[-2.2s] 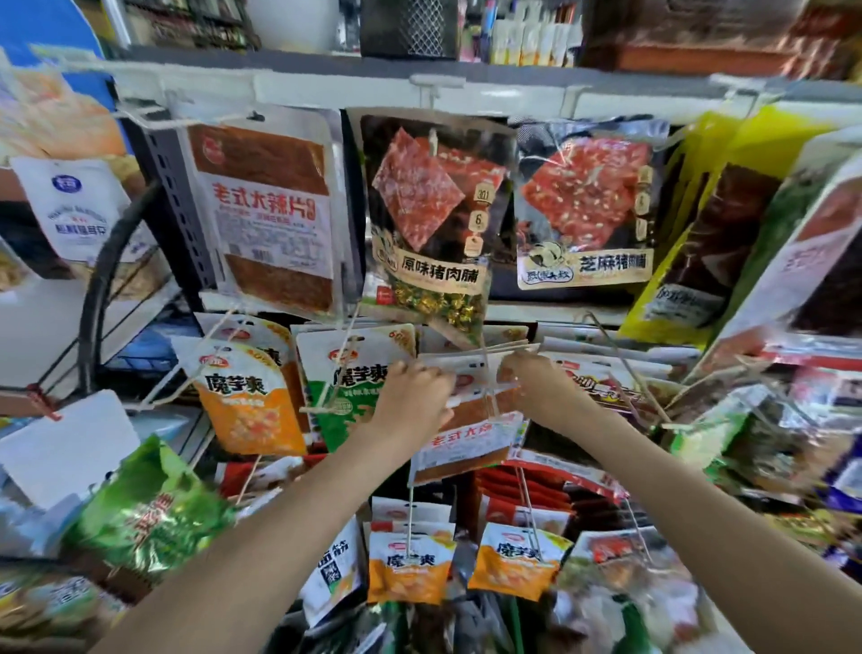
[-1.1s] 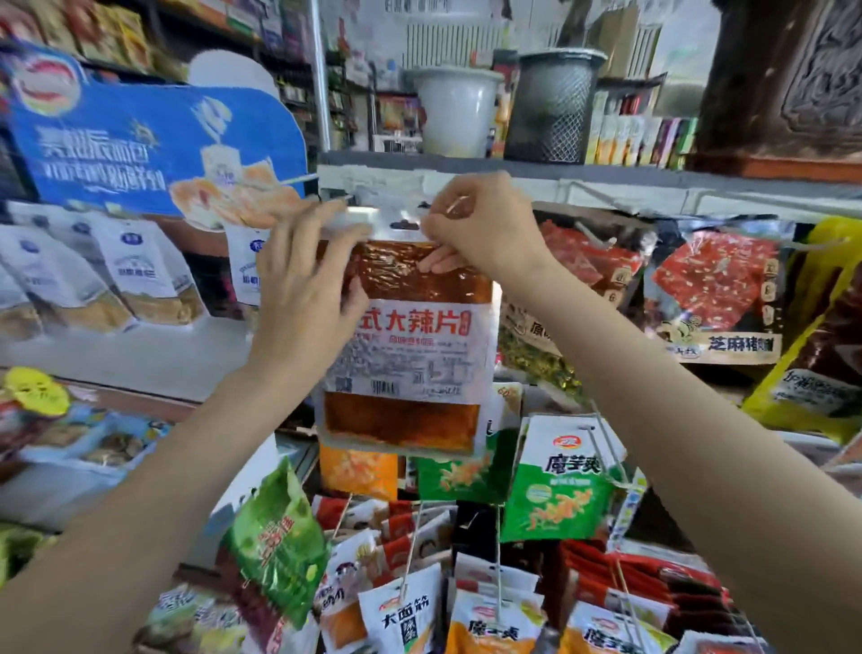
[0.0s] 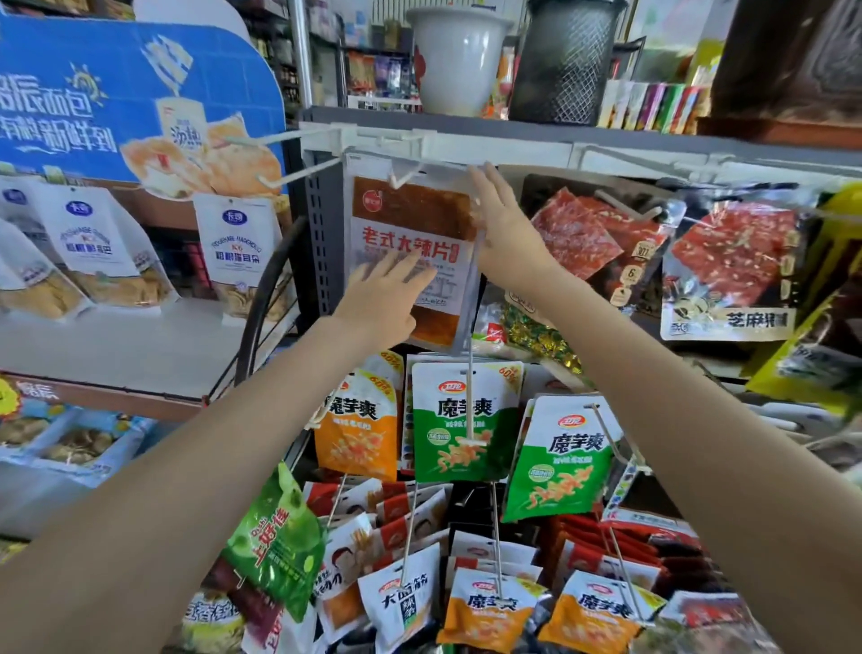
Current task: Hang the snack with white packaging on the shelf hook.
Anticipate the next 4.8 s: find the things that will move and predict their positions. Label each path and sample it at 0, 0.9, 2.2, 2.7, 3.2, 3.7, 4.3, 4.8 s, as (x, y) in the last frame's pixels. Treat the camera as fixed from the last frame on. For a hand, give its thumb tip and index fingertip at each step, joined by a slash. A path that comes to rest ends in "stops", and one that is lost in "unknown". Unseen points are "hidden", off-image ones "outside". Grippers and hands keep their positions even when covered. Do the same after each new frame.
green and white konjac snack packet: (562, 458) (571, 454) (560, 624) (464, 491) (463, 427) (479, 421) (469, 429) (463, 446)
left hand: (409, 305)/(433, 256) (526, 407)/(536, 390) (509, 502)/(511, 504) (426, 408)/(422, 406) (433, 374)/(446, 354) (558, 429)/(572, 415) (425, 453)/(436, 449) (426, 448)/(437, 439)
right hand: (482, 242)/(470, 165) (653, 383)/(621, 366) (580, 515)/(595, 529) (484, 413)/(492, 434) (509, 400)/(504, 360) (615, 412)/(579, 404) (511, 417)/(493, 369) (482, 435)/(472, 452)

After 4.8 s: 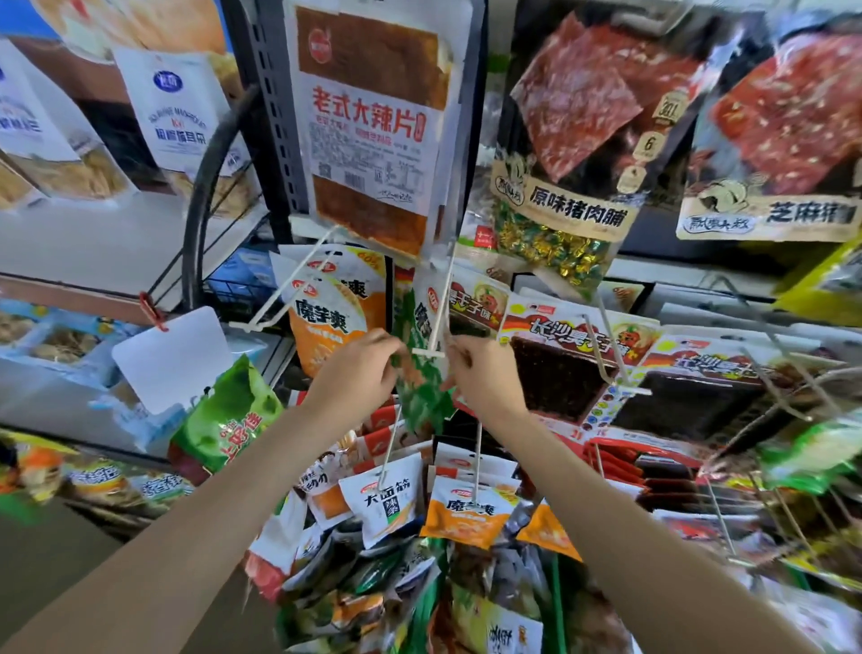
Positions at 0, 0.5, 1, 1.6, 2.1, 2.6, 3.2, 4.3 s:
green and white konjac snack packet: (426, 357) (442, 364) (448, 411) (407, 422) (410, 428) (401, 471) (420, 383) (437, 332)
black dried tofu packet with colorful border: (474, 310) (474, 310) (474, 310) (434, 300) (489, 411) (525, 508) (515, 456) (607, 514)
left hand: (391, 359)/(405, 350) (399, 340)/(415, 300) (435, 325)/(441, 307) (417, 342)/(416, 348) (415, 365)/(409, 374) (421, 360)/(417, 370) (423, 298)/(427, 307) (576, 412)/(580, 392)
right hand: (456, 348)/(443, 366) (488, 335)/(476, 338) (486, 334)/(502, 361) (482, 289)/(477, 291) (453, 324)/(453, 329) (504, 399)/(510, 417) (521, 371)/(520, 386) (636, 411)/(637, 425)

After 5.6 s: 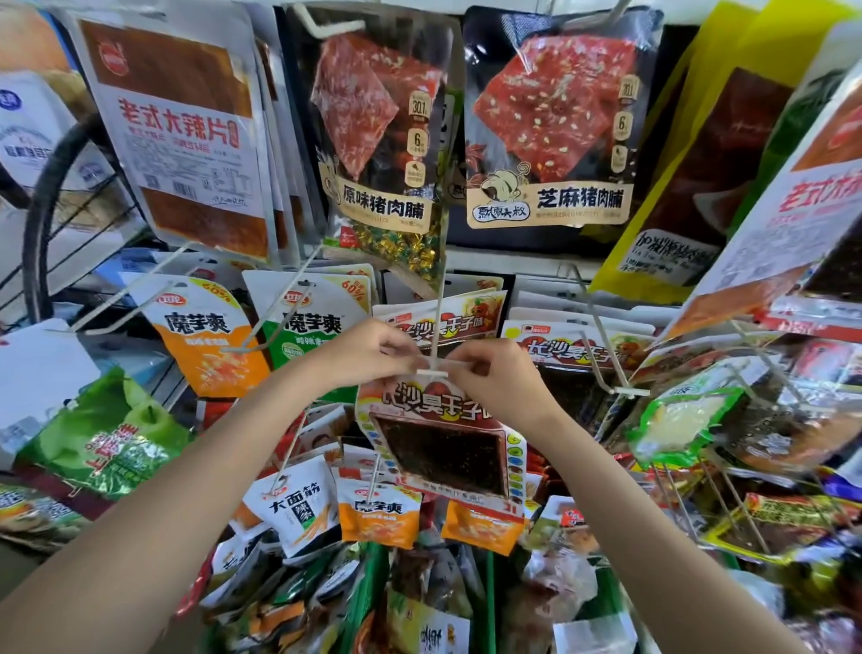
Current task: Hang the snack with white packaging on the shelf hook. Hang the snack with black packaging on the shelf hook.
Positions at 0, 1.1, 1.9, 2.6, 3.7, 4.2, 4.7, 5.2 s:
black dried tofu packet with colorful border: (442, 442) (599, 475) (564, 384) (567, 362) (567, 362) (567, 362) (567, 362) hidden
black dried tofu packet with colorful border: (442, 330) (442, 330) (442, 330) (456, 350) (395, 492) (574, 468) (569, 456) (553, 389)
left hand: (429, 363)/(427, 372) (594, 378)/(589, 382) (520, 378)/(545, 327) (428, 387)/(436, 358) (393, 401)/(392, 413) (547, 400)/(533, 397) (542, 367)/(529, 362) (432, 373)/(441, 313)
right hand: (442, 362)/(437, 370) (626, 384)/(616, 387) (630, 391)/(617, 354) (486, 366)/(472, 312) (450, 378)/(435, 364) (628, 414)/(627, 416) (628, 394)/(616, 382) (600, 410)/(610, 358)

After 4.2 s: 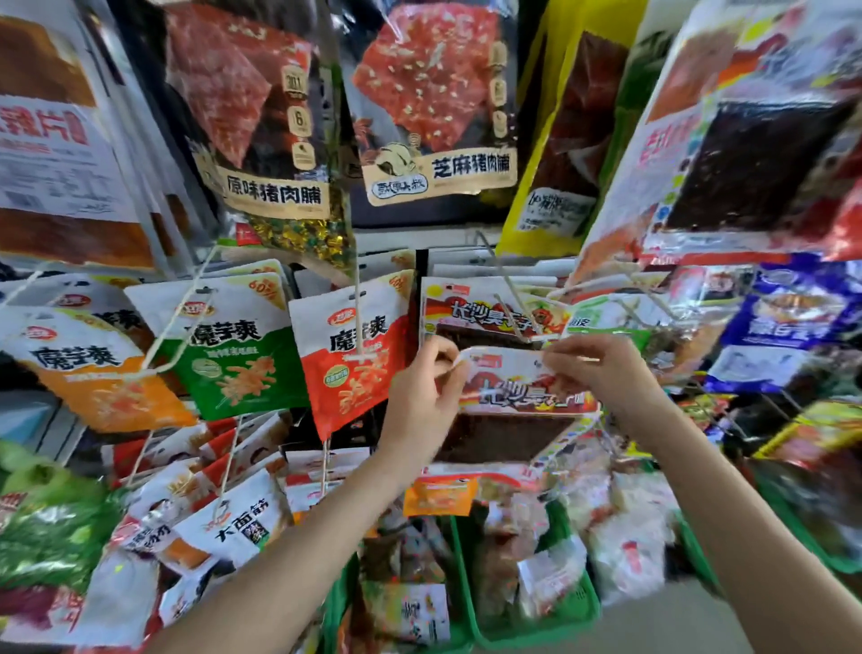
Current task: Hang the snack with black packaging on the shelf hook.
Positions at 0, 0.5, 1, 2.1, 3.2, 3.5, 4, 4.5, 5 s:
black dried tofu packet with colorful border: (509, 418) (505, 409) (481, 351) (462, 358) (462, 358) hidden hidden hidden hidden
green and white pork skin packet: (613, 324) (613, 324) (613, 324) (656, 363) outside outside outside outside outside
left hand: (474, 361)/(461, 360) (466, 332)/(454, 329) (363, 359)/(361, 298) (630, 342)/(635, 295) outside outside outside outside outside
right hand: (546, 359)/(545, 360) (544, 341)/(532, 333) (523, 360)/(524, 312) (671, 327)/(673, 332) outside outside outside outside outside

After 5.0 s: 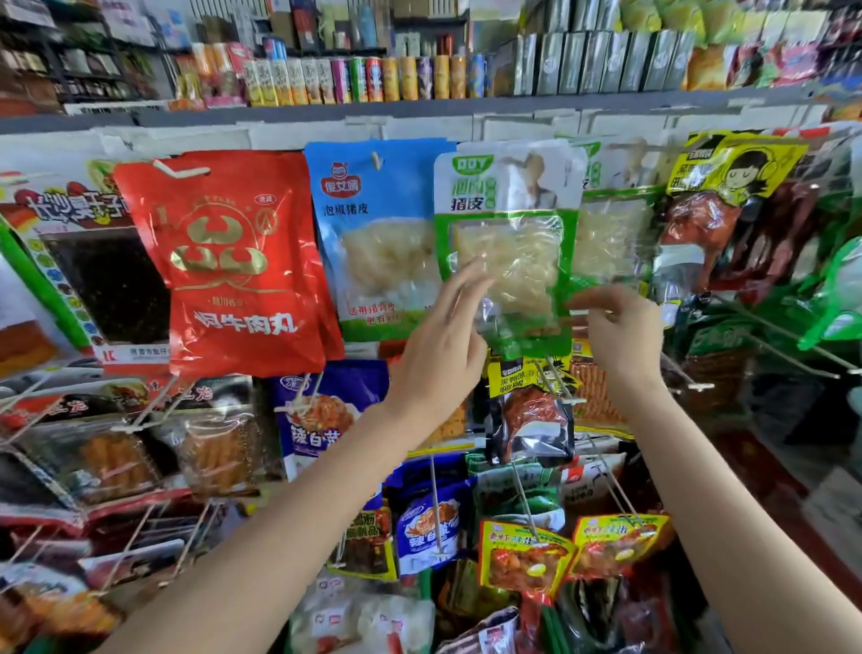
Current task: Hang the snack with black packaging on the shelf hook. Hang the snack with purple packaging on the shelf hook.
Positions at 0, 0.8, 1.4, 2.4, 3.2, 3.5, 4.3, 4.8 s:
yellow and black duck leg packet: (531, 411) (602, 492) outside (813, 243) (739, 220) stops
yellow and black duck leg packet: hidden hidden (562, 384) (562, 384) (568, 397) (535, 396) (573, 407) (714, 425)
left hand: (473, 332)/(496, 274) (547, 386)/(562, 363) outside (827, 120)/(800, 143) (566, 369)/(571, 355) (524, 379)/(532, 372) (527, 395)/(541, 389) (668, 330)/(659, 330)
right hand: (600, 315)/(570, 294) (614, 403)/(612, 414) outside (856, 118)/outside (612, 357)/(580, 326) (565, 357)/(547, 343) (598, 360)/(579, 353) (718, 314)/(736, 329)

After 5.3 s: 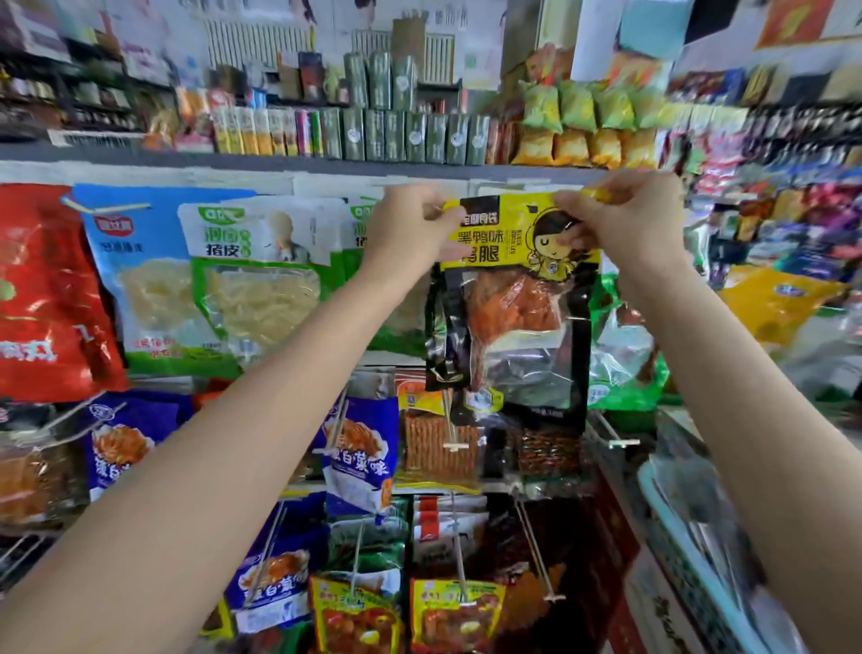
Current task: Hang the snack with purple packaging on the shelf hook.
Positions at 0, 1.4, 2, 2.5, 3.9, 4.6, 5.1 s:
yellow and black duck leg packet: (516, 307) (475, 304) hidden hidden hidden hidden hidden
purple kimchi flavor snack packet: (358, 452) (339, 507) outside (92, 625) (246, 585) (95, 598) (95, 598)
purple kimchi flavor snack packet: (128, 445) (128, 445) (128, 445) (128, 445) (128, 445) (129, 461) (61, 524)
left hand: (460, 211)/(462, 208) (217, 503)/(242, 494) (125, 605)/(120, 609) (66, 570)/(62, 575) (223, 577)/(237, 547) (56, 513)/(77, 487) (25, 523)/(26, 469)
right hand: (554, 191)/(581, 203) (336, 471)/(334, 482) (158, 613)/(165, 611) (85, 576)/(80, 582) (284, 576)/(289, 548) (120, 447)/(171, 428) (51, 516)/(57, 502)

